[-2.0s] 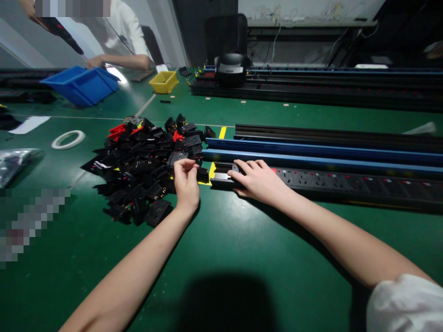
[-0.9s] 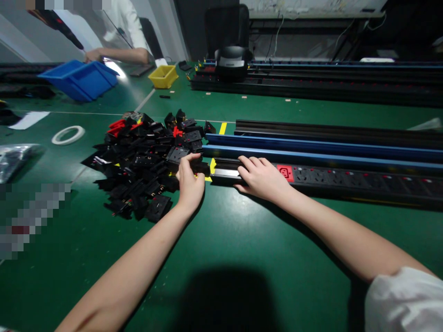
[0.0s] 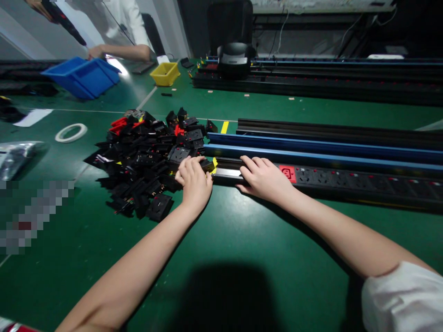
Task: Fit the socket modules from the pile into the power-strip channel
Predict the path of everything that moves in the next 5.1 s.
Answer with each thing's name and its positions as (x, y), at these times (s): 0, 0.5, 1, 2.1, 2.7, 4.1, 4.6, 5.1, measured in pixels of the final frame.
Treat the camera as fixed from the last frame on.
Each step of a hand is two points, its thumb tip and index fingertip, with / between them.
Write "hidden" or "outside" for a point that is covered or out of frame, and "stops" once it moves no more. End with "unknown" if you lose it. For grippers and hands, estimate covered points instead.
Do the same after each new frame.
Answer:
left hand: (208, 175)/(206, 161) (209, 168)/(203, 160) (209, 169)/(204, 161) (198, 160)/(195, 160) (205, 157)/(205, 148) (206, 161)/(205, 156) (208, 158)/(206, 154) (206, 156)/(205, 155)
right hand: (240, 183)/(243, 172) (240, 182)/(244, 173) (240, 183)/(244, 172) (240, 183)/(244, 173) (240, 182)/(244, 172) (240, 182)/(242, 171) (239, 181)/(240, 154) (239, 182)/(239, 158)

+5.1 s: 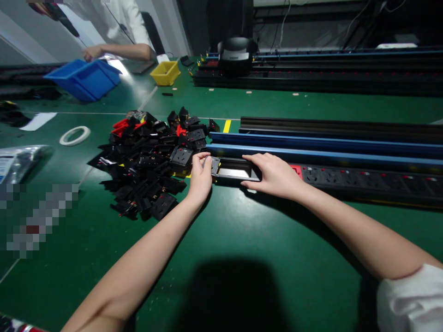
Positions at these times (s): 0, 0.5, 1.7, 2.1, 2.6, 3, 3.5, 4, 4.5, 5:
black socket module: (213, 166) (216, 167) (218, 166) (218, 167) (224, 168) (229, 167) (242, 170) (246, 172) (250, 169) (244, 167)
left hand: (209, 157)/(208, 155) (211, 158)/(211, 157) (217, 164)/(212, 153) (217, 165)/(213, 153) (223, 167)/(221, 156) (226, 167)/(218, 173) (230, 167)/(233, 175) (224, 164)/(226, 170) (219, 163)/(221, 169) (217, 162)/(218, 168)
right hand: (243, 182)/(243, 157) (243, 182)/(243, 158) (243, 182)/(243, 158) (243, 182)/(243, 158) (243, 182)/(242, 158) (244, 182)/(243, 158) (244, 183)/(238, 154) (243, 183)/(231, 160) (243, 182)/(229, 164) (243, 182)/(232, 172)

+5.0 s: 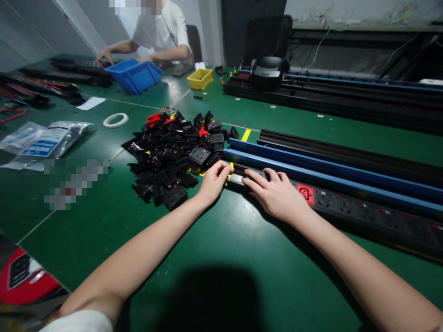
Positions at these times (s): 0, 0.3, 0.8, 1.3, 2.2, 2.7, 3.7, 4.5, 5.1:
black socket module: hidden hidden (215, 163) (223, 165) (225, 170) (226, 169) (228, 170) (237, 174) (236, 173)
left hand: (232, 167)/(231, 173) (228, 166)/(229, 173) (215, 169)/(218, 162) (220, 171)/(229, 163) (226, 169)/(230, 159) (222, 159)/(227, 159) (224, 157)/(226, 159) (235, 166)/(236, 159) (239, 171)/(229, 176)
right hand: (253, 191)/(243, 180) (252, 191)/(251, 184) (252, 192)/(250, 183) (253, 192)/(249, 183) (253, 192)/(249, 183) (252, 192)/(249, 183) (252, 191)/(252, 168) stops

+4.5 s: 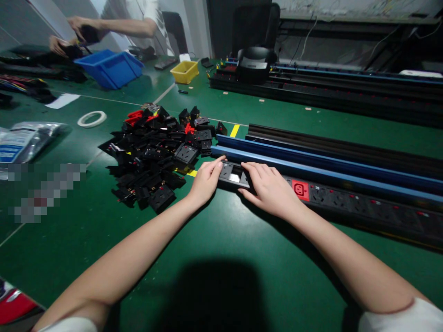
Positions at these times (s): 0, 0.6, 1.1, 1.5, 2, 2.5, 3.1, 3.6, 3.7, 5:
black socket module: (225, 172) (224, 171) (236, 175) (236, 175) (236, 176) (235, 175) (240, 176) (249, 179) (249, 179) (246, 176)
red socket module: (300, 190) (300, 190) (300, 190) (300, 190) (300, 190) (300, 190) (307, 192) (315, 195) stops
left hand: (222, 163)/(224, 156) (226, 169)/(216, 174) (229, 169)/(223, 179) (228, 171)/(229, 165) (226, 172)/(231, 167) (224, 173)/(225, 175) (228, 179)/(232, 175) (219, 175)/(228, 168) (215, 171)/(220, 163) (204, 165)/(202, 160)
right hand: (240, 189)/(241, 165) (240, 189)/(241, 165) (240, 189)/(241, 165) (241, 190)/(241, 165) (240, 189)/(241, 165) (241, 189)/(242, 165) (241, 189)/(241, 165) (242, 190)/(235, 166) (243, 190)/(232, 169) (244, 189)/(232, 173)

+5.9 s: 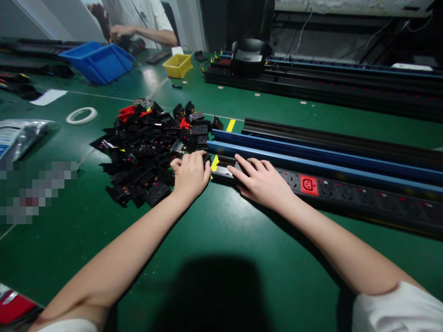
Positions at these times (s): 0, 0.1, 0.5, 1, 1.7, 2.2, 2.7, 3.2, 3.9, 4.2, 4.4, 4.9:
black socket module: (202, 161) (206, 162) (201, 161) (205, 159) (213, 164) (215, 164) (219, 165) (230, 168) stops
left hand: (208, 163)/(207, 155) (211, 165)/(208, 155) (210, 163)/(199, 150) (220, 166)/(208, 145) (213, 152)/(215, 152) (211, 154)/(217, 153) (219, 160)/(218, 151) (225, 163)/(216, 172) (218, 170)/(224, 162) (222, 171)/(223, 166) (222, 169)/(217, 170) (223, 172)/(222, 171)
right hand: (241, 183)/(229, 167) (241, 183)/(229, 167) (241, 183)/(229, 167) (241, 183)/(229, 166) (241, 183)/(229, 167) (241, 183)/(228, 167) (240, 184)/(237, 156) stops

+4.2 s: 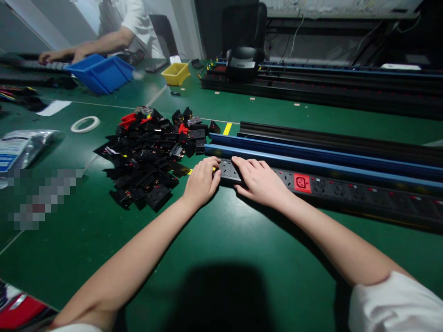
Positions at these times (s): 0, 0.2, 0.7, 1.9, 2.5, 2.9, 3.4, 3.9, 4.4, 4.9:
black socket module: hidden hidden hidden (280, 178) (297, 180) stops
black socket module: (227, 170) (226, 169) (229, 170) (244, 170) (246, 166) stops
black socket module: (285, 178) (285, 178) (289, 180) (297, 182) (314, 184) stops
red socket module: (302, 183) (302, 183) (307, 183) (315, 185) (332, 187) stops
left hand: (220, 172)/(220, 168) (220, 170)/(215, 172) (221, 173)/(220, 172) (211, 166)/(215, 171) (180, 141)/(177, 136) (148, 143)/(142, 139) (161, 141)/(155, 139) (164, 143)/(157, 141) (175, 157)/(169, 153) (184, 171)/(175, 157)
right hand: (237, 184)/(232, 158) (237, 184)/(233, 158) (236, 183)/(233, 158) (235, 184)/(222, 171) (235, 182)/(236, 178) (236, 182)/(238, 177) stops

